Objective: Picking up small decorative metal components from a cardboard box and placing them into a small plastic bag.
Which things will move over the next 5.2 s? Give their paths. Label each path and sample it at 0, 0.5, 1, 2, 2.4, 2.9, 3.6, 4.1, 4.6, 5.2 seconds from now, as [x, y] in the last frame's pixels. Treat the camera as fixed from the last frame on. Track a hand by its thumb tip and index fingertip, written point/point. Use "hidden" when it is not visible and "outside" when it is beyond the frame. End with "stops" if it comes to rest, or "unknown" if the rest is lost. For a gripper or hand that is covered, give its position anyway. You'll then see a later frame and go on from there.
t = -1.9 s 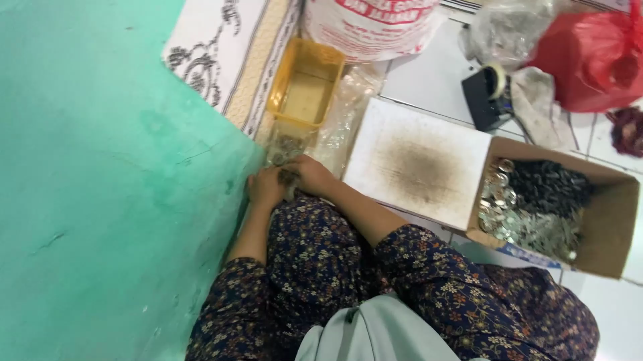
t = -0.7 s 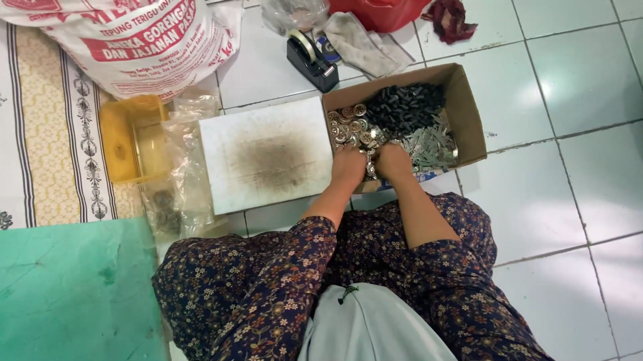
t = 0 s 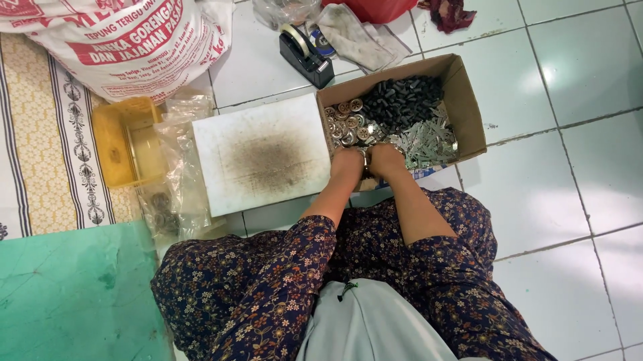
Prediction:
bunch of silver metal ornaments: hidden [363, 144] [360, 137] [364, 140] [360, 142] [359, 141] [351, 142] [281, 160] [269, 159] [269, 159]
left hand: [351, 160]/[353, 161] [345, 148]/[348, 139] [347, 147]/[347, 152] [357, 141]/[352, 139] [359, 142]/[353, 143] [354, 141]/[349, 144] [346, 147]/[339, 144] [270, 161]/[258, 150] [243, 161]/[237, 151] [347, 160]/[349, 160]
right hand: [373, 164]/[371, 160] [368, 143]/[366, 137] [361, 147]/[361, 143] [365, 149]/[370, 131] [358, 152]/[362, 138] [357, 146]/[363, 135] [351, 146]/[357, 139] [279, 161]/[283, 151] [301, 147]/[297, 133] [353, 157]/[352, 155]

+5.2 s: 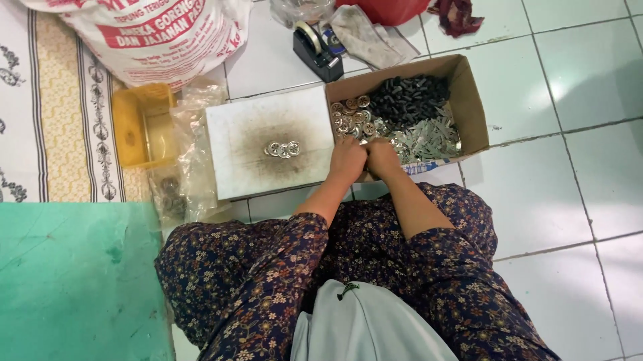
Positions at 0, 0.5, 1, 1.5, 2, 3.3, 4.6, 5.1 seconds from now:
left hand: [357, 155]/[359, 156] [348, 152]/[350, 155] [353, 149]/[356, 152] [360, 139]/[361, 134] [361, 135]/[361, 131] [369, 140]/[367, 132] [368, 129]/[369, 130] [371, 132]/[369, 132]
right hand: [363, 153]/[361, 151] [373, 157]/[372, 149] [385, 145]/[384, 138] [378, 136]/[382, 137] [382, 127]/[382, 134] [385, 140]/[385, 128] [382, 137]/[383, 129] [388, 139]/[390, 130]

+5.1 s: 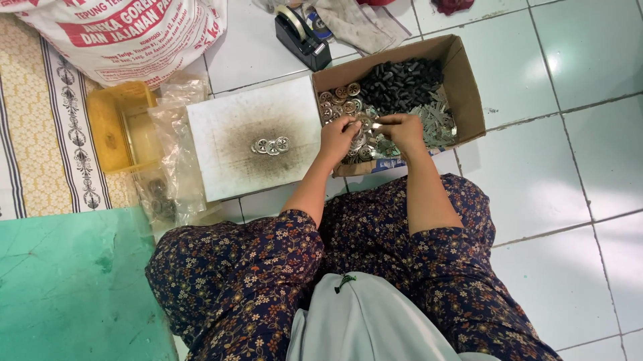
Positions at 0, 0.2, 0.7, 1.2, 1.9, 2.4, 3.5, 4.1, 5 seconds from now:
bunch of silver metal ornaments: [366, 123] [364, 123] [362, 119] [356, 120] [318, 130] [259, 138] stops
left hand: [360, 123]/[358, 123] [358, 124]/[357, 123] [355, 125]/[351, 110] [347, 126]/[341, 111] [306, 126]/[306, 124] [240, 137]/[239, 137] [339, 142]/[341, 144] [337, 143]/[338, 132] [347, 131]/[343, 128]
right hand: [380, 128]/[381, 119] [382, 115]/[383, 114] [371, 116]/[374, 114] [368, 124]/[368, 116] [332, 127]/[334, 117] [266, 133]/[269, 123] [352, 144]/[347, 135] [350, 141]/[348, 133] [355, 121]/[357, 114]

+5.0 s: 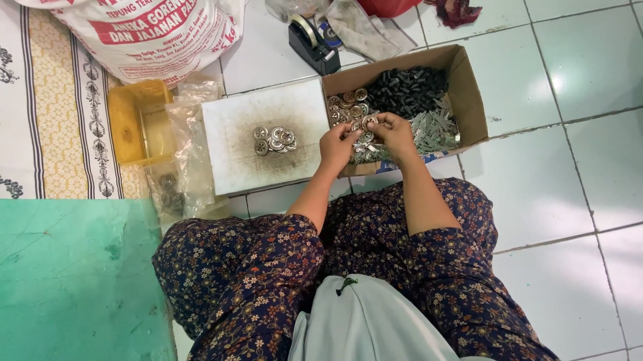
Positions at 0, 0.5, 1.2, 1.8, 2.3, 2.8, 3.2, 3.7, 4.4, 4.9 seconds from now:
bunch of silver metal ornaments: [364, 126] [354, 129] [286, 135] [275, 133] stops
bunch of silver metal ornaments: hidden hidden hidden hidden hidden hidden [366, 142] [372, 136] [375, 126] [374, 125]
left hand: [361, 134]/[357, 131] [344, 136]/[342, 130] [275, 145]/[271, 133] [248, 140]/[241, 129] [338, 143]/[343, 139] [349, 163]/[352, 151] [354, 156]/[357, 154] [371, 142]/[369, 132] [369, 132]/[367, 132] [367, 133]/[364, 134]
right hand: [369, 125]/[371, 119] [358, 131]/[363, 124] [287, 136]/[291, 129] [294, 131]/[293, 117] [373, 143]/[372, 135] [374, 154]/[377, 148] [378, 154]/[373, 148] [377, 137]/[379, 131] [384, 120]/[384, 119] [380, 120]/[382, 120]

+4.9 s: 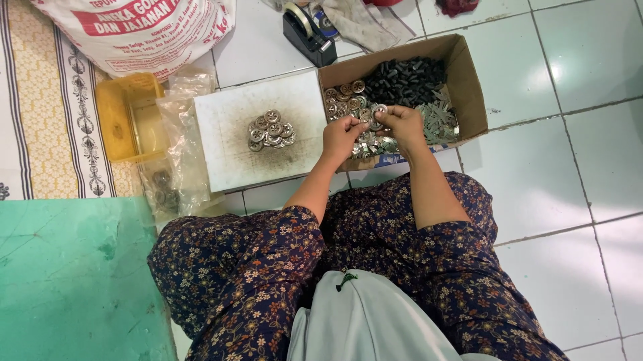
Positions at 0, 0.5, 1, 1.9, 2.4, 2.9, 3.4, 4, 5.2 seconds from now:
bunch of silver metal ornaments: [372, 118] [305, 142] [260, 143] [268, 143] stops
left hand: [365, 127]/[362, 128] [302, 152]/[297, 135] [251, 147]/[242, 138] [357, 144]/[363, 144] [344, 156]/[346, 157] [346, 154]/[348, 157] [346, 153]/[348, 159] [356, 144]/[359, 129] [360, 137]/[358, 120]
right hand: [378, 113]/[380, 113] [311, 137]/[315, 133] [271, 141]/[275, 130] [370, 148]/[365, 142] [373, 159]/[360, 149] [366, 157]/[368, 148] [369, 159]/[365, 153] [368, 138]/[369, 129] [372, 122]/[376, 121]

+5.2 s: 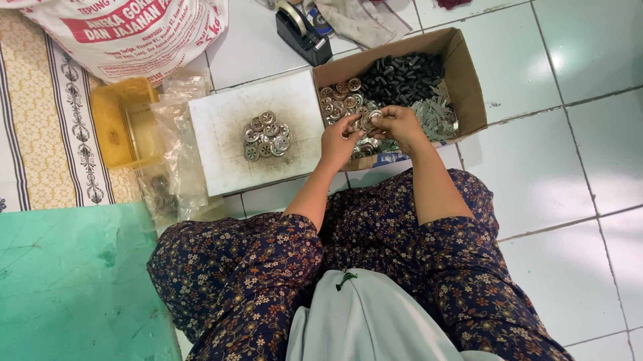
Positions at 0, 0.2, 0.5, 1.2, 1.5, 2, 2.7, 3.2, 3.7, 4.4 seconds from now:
bunch of silver metal ornaments: [367, 120] [368, 121] [364, 120] [299, 139] [264, 136] stops
bunch of silver metal ornaments: hidden hidden hidden hidden hidden hidden hidden [361, 137] [366, 128] [365, 120]
left hand: [360, 134]/[358, 117] [362, 131]/[358, 120] [360, 127]/[355, 117] [294, 146]/[287, 142] [254, 144]/[250, 138] [238, 141]/[231, 128] [344, 149]/[346, 149] [346, 143]/[350, 151] [363, 130]/[359, 123] [359, 125]/[357, 123]
right hand: [372, 118]/[376, 117] [374, 117]/[378, 120] [368, 118]/[372, 122] [302, 140]/[307, 135] [266, 136]/[271, 137] [295, 125]/[296, 115] [368, 152]/[368, 148] [368, 148]/[363, 143] [372, 132]/[375, 121] [377, 120]/[376, 111]

